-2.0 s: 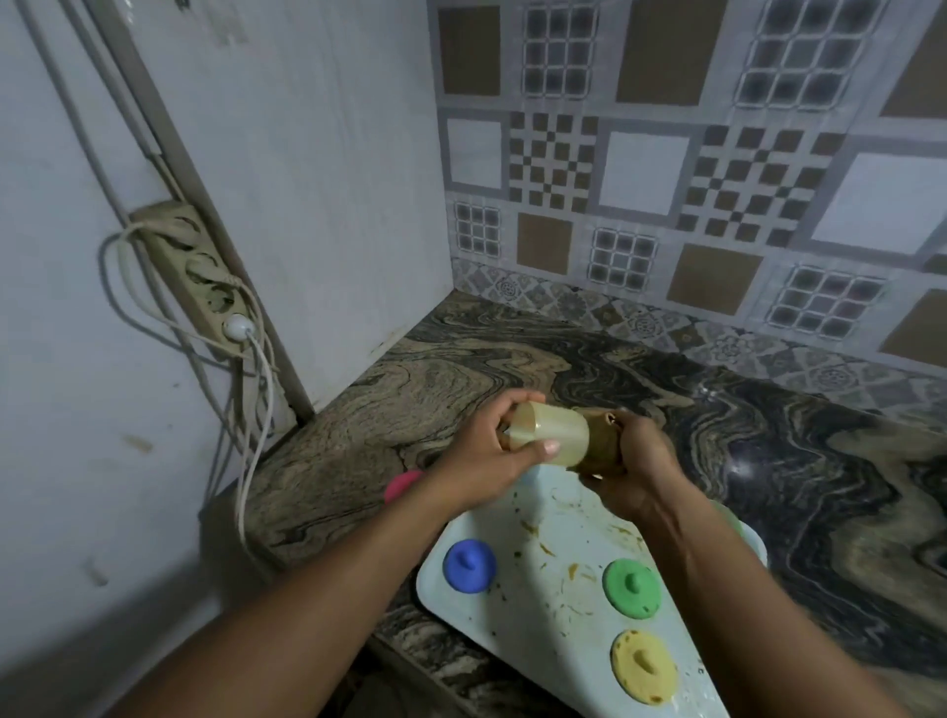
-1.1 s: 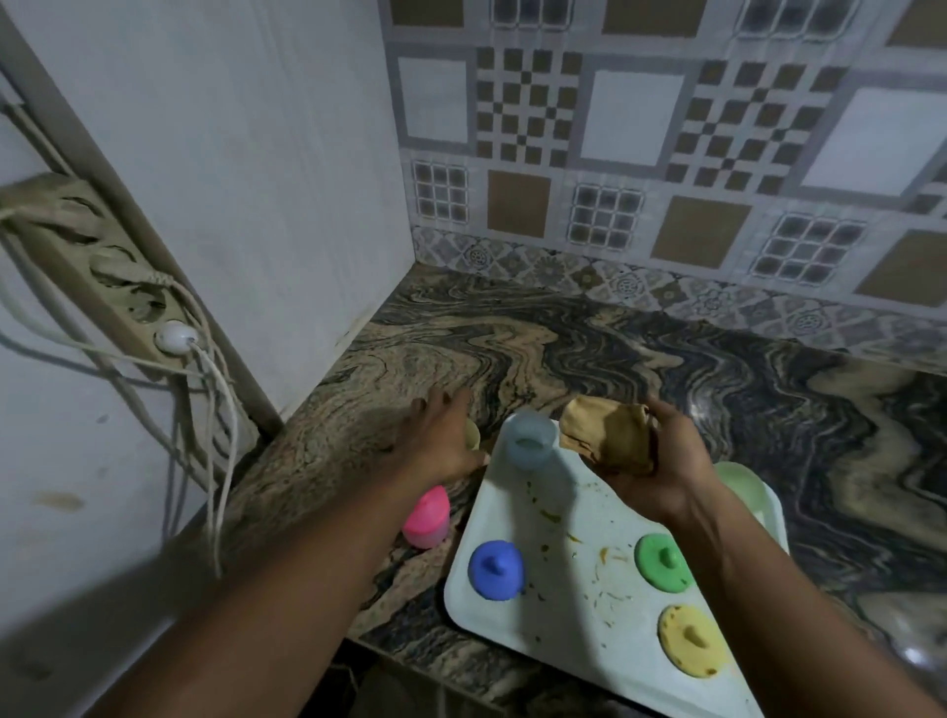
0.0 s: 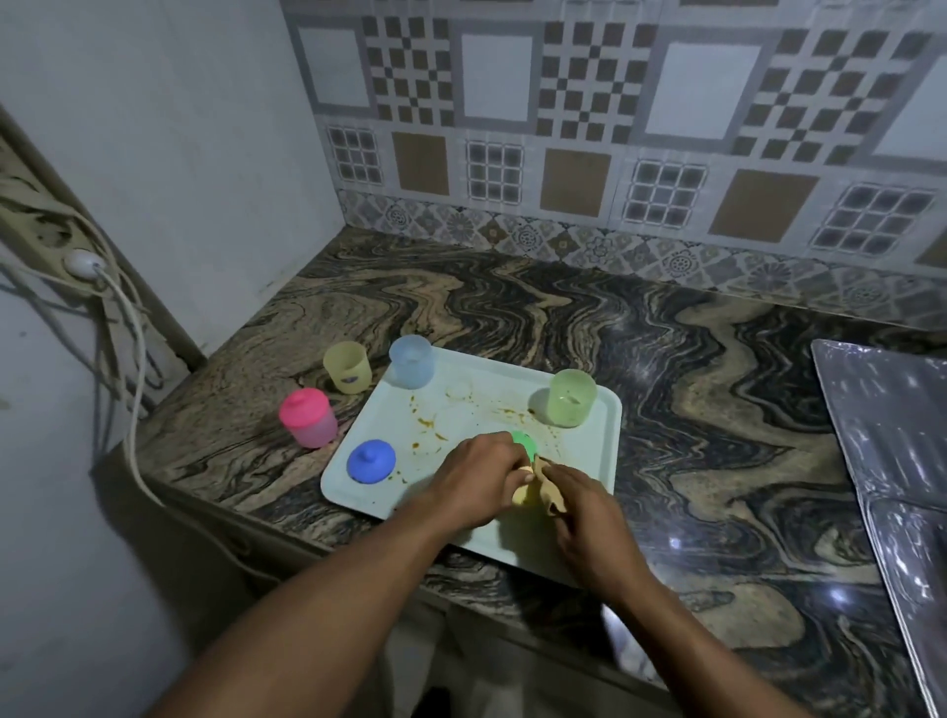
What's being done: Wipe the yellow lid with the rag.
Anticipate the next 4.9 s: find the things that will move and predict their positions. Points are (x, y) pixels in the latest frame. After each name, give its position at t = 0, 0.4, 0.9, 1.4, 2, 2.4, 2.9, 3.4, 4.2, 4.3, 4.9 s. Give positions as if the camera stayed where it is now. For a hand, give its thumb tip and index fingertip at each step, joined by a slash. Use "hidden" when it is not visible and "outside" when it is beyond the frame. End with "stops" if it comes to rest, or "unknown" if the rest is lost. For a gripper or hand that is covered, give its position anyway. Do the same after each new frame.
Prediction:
yellow lid: (525, 490) (494, 447) (517, 420) (516, 433) (514, 413) (517, 402) (522, 403) (497, 423) (461, 375) (453, 379) (359, 321)
brown rag: (550, 490) (543, 484) (532, 444) (539, 449) (538, 432) (540, 432) (542, 426) (526, 428) (482, 395) (477, 382) (445, 324)
left hand: (530, 471)/(523, 468) (495, 435)/(481, 437) (514, 427)/(500, 437) (511, 405)/(513, 414) (513, 380)/(519, 403) (521, 369)/(533, 383) (517, 380)/(533, 399) (496, 400)/(511, 419) (451, 367)/(454, 376) (440, 371)/(439, 342) (357, 312)/(354, 307)
right hand: (564, 518)/(537, 472) (558, 491)/(520, 474) (544, 418)/(523, 427) (548, 415)/(524, 423) (540, 402)/(519, 404) (540, 399)/(517, 396) (543, 399)/(522, 399) (527, 408)/(512, 402) (490, 375)/(473, 372) (479, 362)/(458, 371) (449, 330)/(441, 316)

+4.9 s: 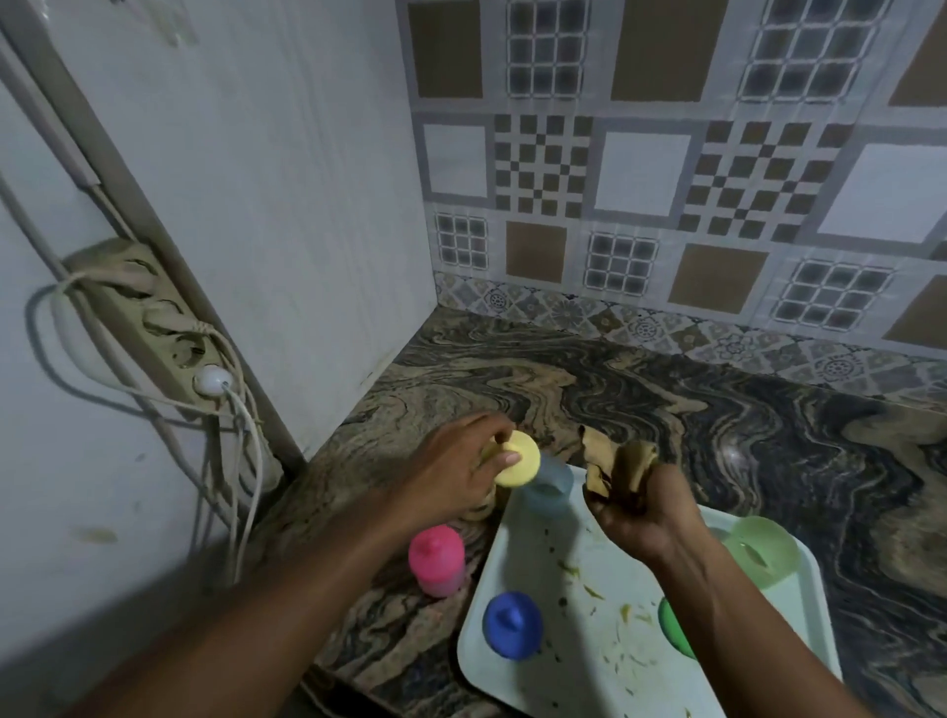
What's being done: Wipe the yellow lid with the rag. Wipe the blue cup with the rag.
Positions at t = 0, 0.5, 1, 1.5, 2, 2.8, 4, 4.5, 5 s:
yellow lid: (513, 459) (472, 481) (465, 488) (468, 496) (467, 498) (455, 493) stops
blue plastic cup: (549, 484) (549, 484) (549, 484) (549, 484) (549, 484) (559, 485) (643, 480) (697, 546) (725, 557)
brown rag: (617, 466) (566, 457) (572, 478) (567, 475) (582, 480) (624, 481) (633, 527) (667, 579) (771, 551)
left hand: (517, 452)/(508, 442) (484, 475)/(483, 464) (467, 483)/(462, 473) (466, 488)/(462, 473) (473, 508)/(469, 480) (552, 485)/(555, 493) (629, 468)/(632, 464) (730, 500)/(676, 483) (713, 523)/(708, 536)
right hand: (615, 469)/(619, 461) (599, 406)/(551, 428) (593, 434)/(555, 452) (587, 469)/(571, 463) (606, 474)/(586, 468) (656, 446)/(606, 452) (664, 444)/(623, 465) (751, 491)/(723, 535) (794, 580)/(747, 509)

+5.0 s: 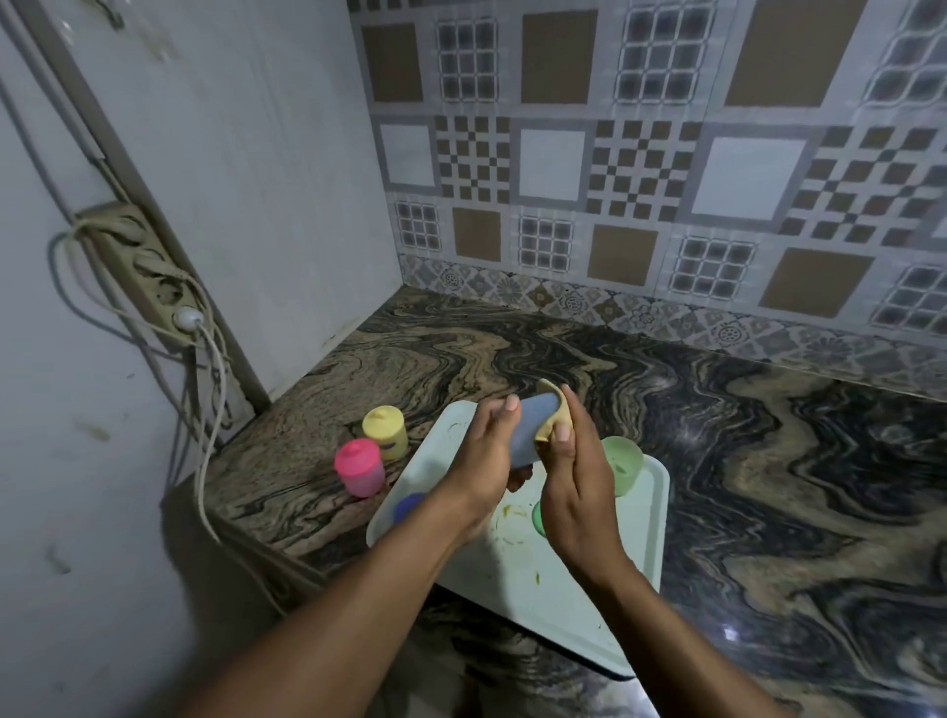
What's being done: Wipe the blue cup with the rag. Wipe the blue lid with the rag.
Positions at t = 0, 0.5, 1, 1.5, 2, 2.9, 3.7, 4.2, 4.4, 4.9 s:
blue plastic cup: (533, 426) (539, 425) (532, 437) (481, 435) (409, 374) (408, 398) stops
blue lid: (408, 508) (408, 508) (408, 508) (408, 508) (408, 508) (408, 508) (433, 480) (453, 413) (477, 407) (494, 441)
brown rag: (553, 415) (573, 418) (568, 433) (515, 419) (467, 404) (490, 446) (459, 458) (490, 435) (489, 432) (520, 463)
left hand: (521, 399)/(529, 417) (554, 432)/(541, 395) (550, 441)/(526, 400) (507, 452)/(495, 397) (419, 387)/(419, 348) (427, 465)/(446, 447) (433, 470)/(429, 475) (451, 410)/(444, 412) (474, 410)/(461, 418) (499, 432)/(506, 414)
right hand: (556, 426)/(550, 392) (584, 405)/(555, 399) (580, 419)/(543, 421) (527, 408)/(504, 421) (487, 387)/(456, 397) (514, 425)/(473, 429) (457, 458)/(449, 451) (506, 417)/(483, 419) (488, 412)/(471, 425) (519, 425)/(491, 435)

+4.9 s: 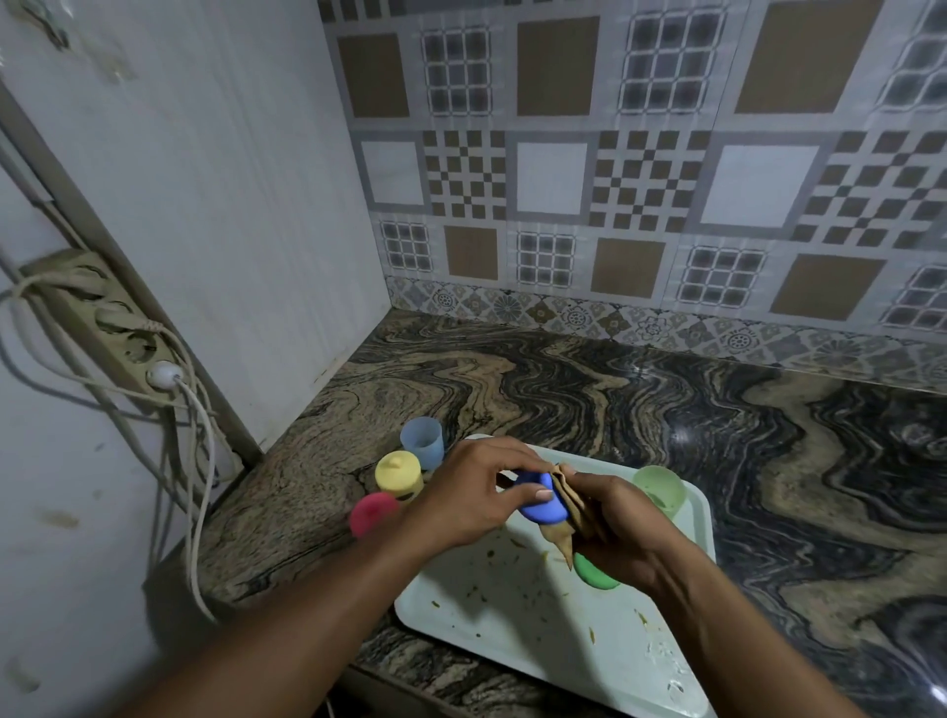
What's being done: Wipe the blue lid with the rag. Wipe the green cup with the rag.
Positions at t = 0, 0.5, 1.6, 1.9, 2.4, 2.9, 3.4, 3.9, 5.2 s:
blue lid: (542, 497) (549, 497) (553, 448) (560, 439) (560, 438) (541, 430) (502, 427) (423, 393) (424, 420)
brown rag: (568, 515) (574, 510) (574, 459) (580, 451) (584, 451) (554, 474) (543, 446) (511, 427) (542, 446)
left hand: (545, 485)/(549, 463) (565, 482)/(552, 476) (523, 402)/(541, 444) (536, 390)/(536, 441) (539, 389)/(538, 436) (512, 394)/(537, 431) (511, 417)/(510, 407) (424, 383)/(426, 379) (448, 415)/(449, 397)
right hand: (561, 472)/(530, 484) (564, 465)/(538, 476) (575, 444)/(543, 453) (578, 429)/(549, 451) (578, 426)/(565, 457) (559, 444)/(535, 471) (525, 421)/(525, 438) (516, 398)/(499, 422) (541, 394)/(520, 433)

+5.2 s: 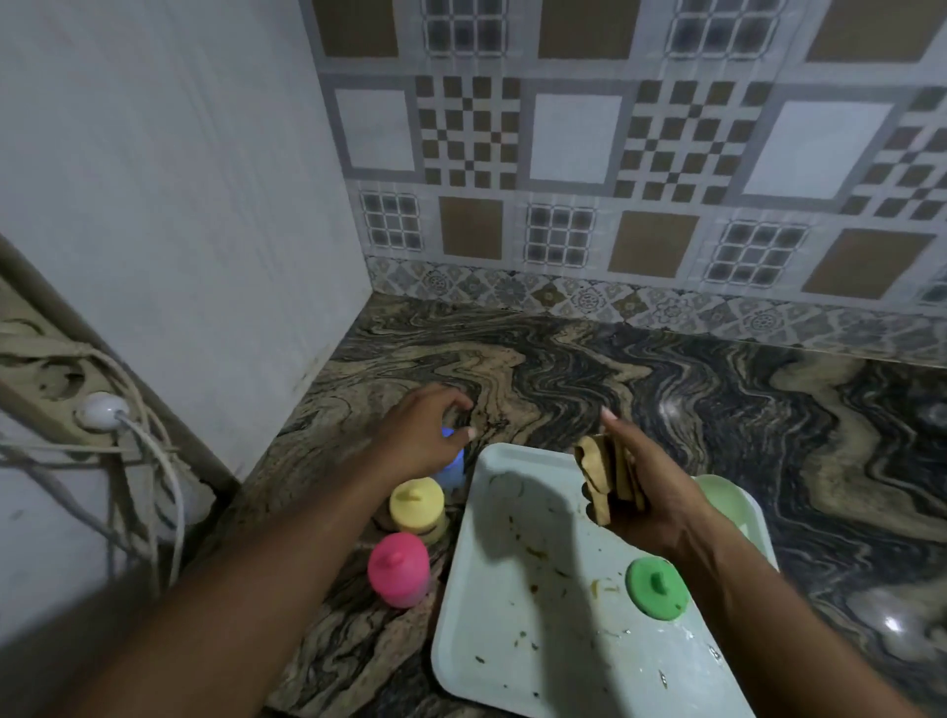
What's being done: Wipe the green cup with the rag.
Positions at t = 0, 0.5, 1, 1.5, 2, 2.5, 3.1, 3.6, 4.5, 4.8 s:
green plastic cup: (722, 503) (721, 505) (746, 547) (750, 532) (738, 520) (709, 473) (707, 484) (711, 497) (589, 511) (485, 610)
brown rag: (607, 475) (881, 525) (714, 578) (710, 575) (699, 566) (723, 471) (681, 526) (681, 517) (606, 507) (548, 557)
left hand: (472, 431)/(469, 408) (722, 528)/(714, 508) (731, 526)/(740, 543) (729, 499)/(731, 503) (750, 495)/(718, 498) (718, 458)/(653, 467) (682, 434)/(653, 447) (701, 450)/(658, 460) (603, 528)/(592, 445) (494, 608)/(466, 515)
right hand: (597, 410)/(579, 461) (908, 502)/(853, 489) (745, 477)/(698, 512) (729, 480)/(677, 508) (718, 471)/(685, 494) (749, 429)/(704, 433) (744, 445)/(699, 426) (748, 450)/(693, 430) (595, 468)/(562, 480) (551, 513)/(531, 535)

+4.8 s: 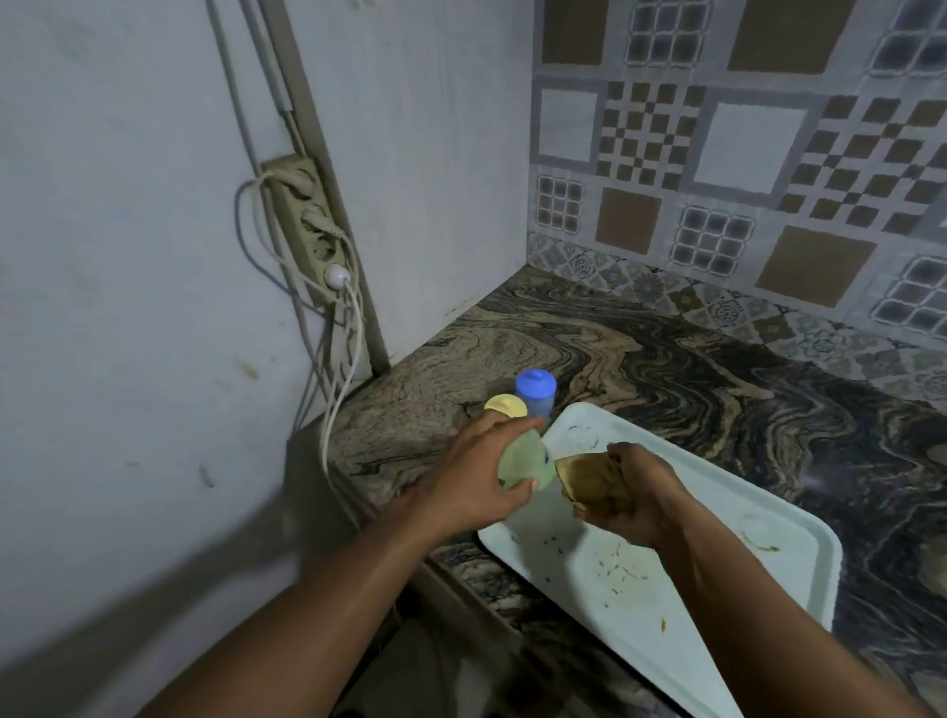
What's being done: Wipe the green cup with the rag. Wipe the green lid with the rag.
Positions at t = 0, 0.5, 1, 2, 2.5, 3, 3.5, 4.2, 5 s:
green plastic cup: (525, 462) (453, 487) (467, 485) stops
green lid: (697, 560) (697, 560) (697, 560) (721, 532) (705, 530) (714, 535) (704, 515) (706, 468) (714, 455)
brown rag: (593, 483) (558, 503) (732, 496) (723, 547) (713, 540) (724, 547) (728, 526) (712, 499) (731, 476)
left hand: (534, 478)/(536, 410) (471, 507)/(448, 440) (628, 507)/(630, 485) (719, 526)/(718, 514) (703, 518)/(691, 501) (719, 530)/(724, 497) (705, 479)/(694, 499) (696, 442)/(709, 459) (706, 421)/(716, 439)
right hand: (607, 448)/(585, 462) (583, 460)/(537, 487) (779, 450)/(727, 459) (747, 506)/(714, 517) (724, 493)/(699, 527) (720, 501)/(709, 489) (724, 479)/(710, 462) (727, 471)/(719, 460) (730, 448)/(721, 443)

